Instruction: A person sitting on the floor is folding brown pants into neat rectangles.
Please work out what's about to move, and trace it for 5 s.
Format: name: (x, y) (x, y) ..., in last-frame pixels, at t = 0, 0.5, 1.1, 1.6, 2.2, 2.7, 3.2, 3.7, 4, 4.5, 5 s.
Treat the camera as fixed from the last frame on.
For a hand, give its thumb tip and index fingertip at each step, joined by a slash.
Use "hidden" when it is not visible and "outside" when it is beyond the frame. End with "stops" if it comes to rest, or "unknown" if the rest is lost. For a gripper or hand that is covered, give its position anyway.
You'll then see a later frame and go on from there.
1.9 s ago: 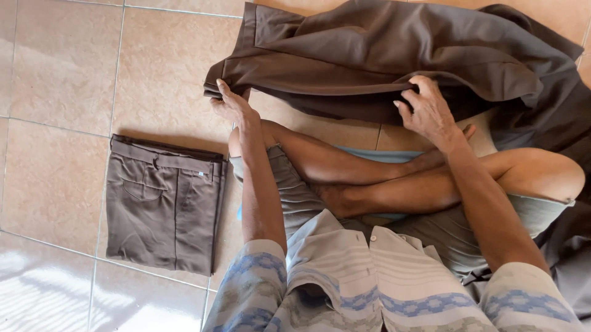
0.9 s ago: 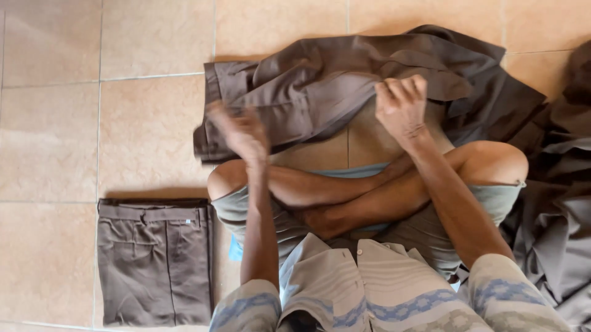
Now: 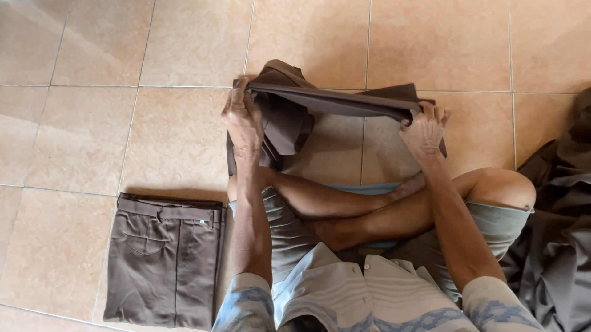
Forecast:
brown pants: (300, 103) (311, 100) (332, 109) (321, 107) (319, 109) (319, 106) (311, 107) (323, 109) (323, 110) (302, 104) (337, 109)
left hand: (245, 93)/(250, 78) (242, 85)/(248, 78) (252, 154)/(255, 139) (297, 142)/(296, 127) (277, 113)/(273, 114) (271, 113)/(270, 107) (298, 115)/(281, 103) (326, 141)/(318, 120) (327, 138)/(317, 113) (332, 148)/(331, 122) (333, 150)/(332, 125)
right hand: (402, 117)/(413, 112) (452, 105)/(451, 84) (423, 151)/(416, 140) (417, 117)/(417, 139) (423, 118)/(429, 118) (426, 113)/(434, 123) (420, 117)/(425, 124) (435, 117)/(441, 124) (435, 119)/(444, 127) (398, 101)/(407, 107) (468, 108)/(488, 106)

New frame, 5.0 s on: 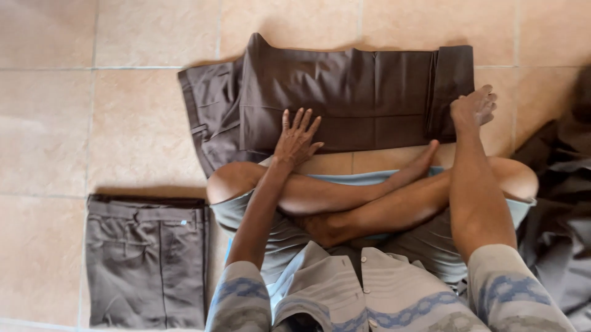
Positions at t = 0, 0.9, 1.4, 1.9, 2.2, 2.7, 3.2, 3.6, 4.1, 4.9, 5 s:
brown pants: (323, 100) (298, 96) (332, 99) (320, 98) (310, 101) (311, 99) (309, 103) (322, 106) (320, 99) (316, 99) (315, 100)
left hand: (321, 146)/(319, 119) (316, 146)/(316, 121) (320, 152)/(319, 123) (318, 151)/(319, 122) (319, 146)/(316, 123) (302, 132)/(294, 107) (323, 132)/(314, 127) (313, 125)/(298, 115) (316, 115)/(301, 110) (361, 89)/(350, 92) (379, 72)/(372, 77)
right hand: (459, 94)/(479, 91) (408, 96)/(430, 90) (414, 93)/(444, 87) (359, 110)/(361, 97) (402, 90)/(413, 85) (426, 97)/(434, 104) (424, 90)/(435, 93) (447, 108)/(450, 103) (447, 104)/(447, 106) (347, 150)/(344, 152) (352, 147)/(350, 146)

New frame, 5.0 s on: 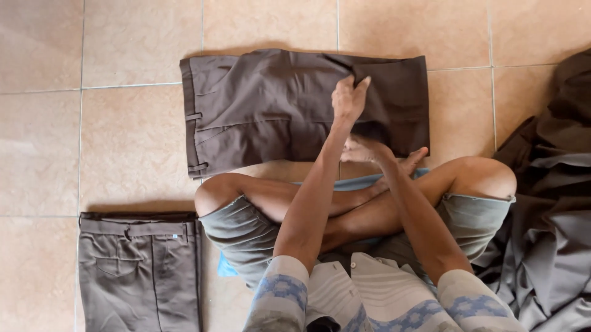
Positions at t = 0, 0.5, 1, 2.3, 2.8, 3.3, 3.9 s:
brown pants: (305, 109) (308, 104) (305, 107) (304, 104) (310, 107) (268, 110) (315, 110)
left hand: (366, 80)/(360, 84) (346, 120)/(337, 117) (321, 125)/(316, 123) (306, 130)/(307, 118) (327, 142)/(323, 130) (313, 142)/(319, 140) (293, 134)/(290, 139)
right hand: (343, 153)/(342, 152) (379, 131)/(385, 126) (379, 140)/(381, 147) (412, 116)/(425, 118) (420, 86)/(427, 85) (292, 93)/(295, 93) (382, 107)/(391, 114)

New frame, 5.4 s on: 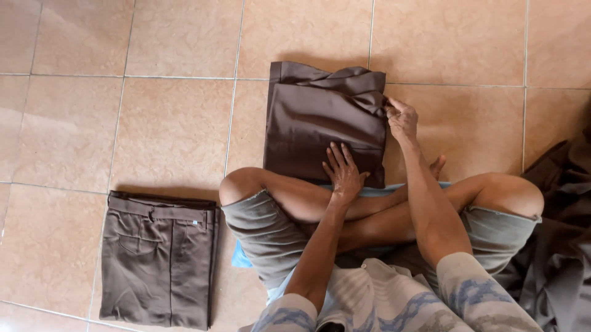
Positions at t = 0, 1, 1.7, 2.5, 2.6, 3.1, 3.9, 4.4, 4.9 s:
brown pants: (326, 124) (327, 125) (329, 124) (328, 122) (329, 122) (331, 121) (331, 114) (336, 119) (351, 116)
left hand: (369, 176)/(343, 145) (370, 173)/(344, 144) (372, 171)/(346, 143) (371, 171)/(345, 144) (371, 170)/(345, 143) (372, 169)/(345, 142) (294, 137)/(265, 133) (298, 136)/(288, 124) (303, 142)/(296, 134)
right hand: (389, 107)/(391, 96) (381, 87)/(382, 79) (392, 68)/(387, 70) (391, 74)/(395, 83) (405, 62)/(403, 78) (399, 72)/(402, 77) (351, 136)/(366, 117) (340, 122)/(355, 118) (322, 110)/(333, 102)

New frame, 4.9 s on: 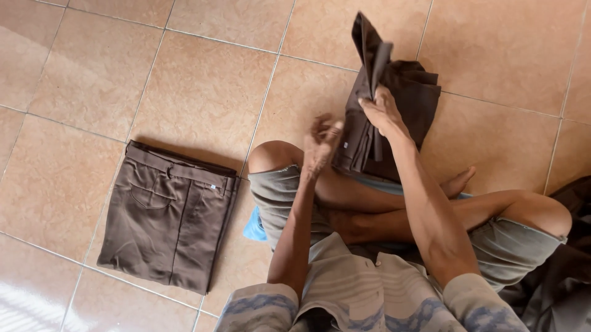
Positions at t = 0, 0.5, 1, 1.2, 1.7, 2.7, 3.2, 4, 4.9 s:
brown pants: (390, 111) (391, 81) (384, 97) (385, 101) (401, 105) (408, 100) stops
left hand: (344, 124)/(337, 116) (391, 158)/(372, 128) (319, 119)/(310, 117) (326, 122)/(317, 120) (347, 128)/(340, 127) (337, 128)/(331, 124) (332, 124)/(329, 121) (330, 119)/(328, 117) (330, 119)/(325, 120)
right hand: (363, 99)/(373, 94) (433, 93)/(452, 92) (430, 133)/(439, 137) (423, 138)/(446, 138) (388, 145)/(414, 132) (387, 160)/(408, 140) stops

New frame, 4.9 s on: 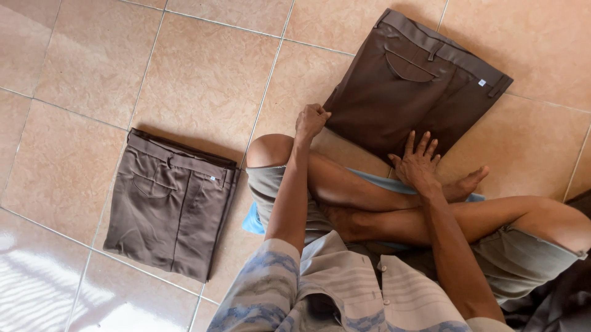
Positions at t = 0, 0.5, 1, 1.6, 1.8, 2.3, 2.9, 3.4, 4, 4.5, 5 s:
brown pants: (415, 89) (412, 90) (414, 89) (411, 88) (411, 86) (394, 89) (366, 74) (371, 103) (373, 100) stops
left hand: (329, 112)/(325, 113) (326, 103)/(321, 106) (328, 115)/(323, 118) (318, 113)/(319, 116) (315, 111)/(315, 114) (325, 105)/(311, 111) (320, 101)/(299, 86) (341, 103)/(323, 84) (347, 106)/(321, 83) (346, 87)/(319, 65) (312, 105)/(303, 102)
right hand: (390, 155)/(414, 132) (390, 157)/(413, 132) (389, 155)/(410, 127) (388, 155)/(407, 127) (394, 147)/(415, 124) (413, 141)/(422, 144) (431, 100)/(451, 97) (416, 123)/(434, 128) (393, 118)/(424, 100) (394, 114)/(424, 99) (417, 127)/(433, 125)

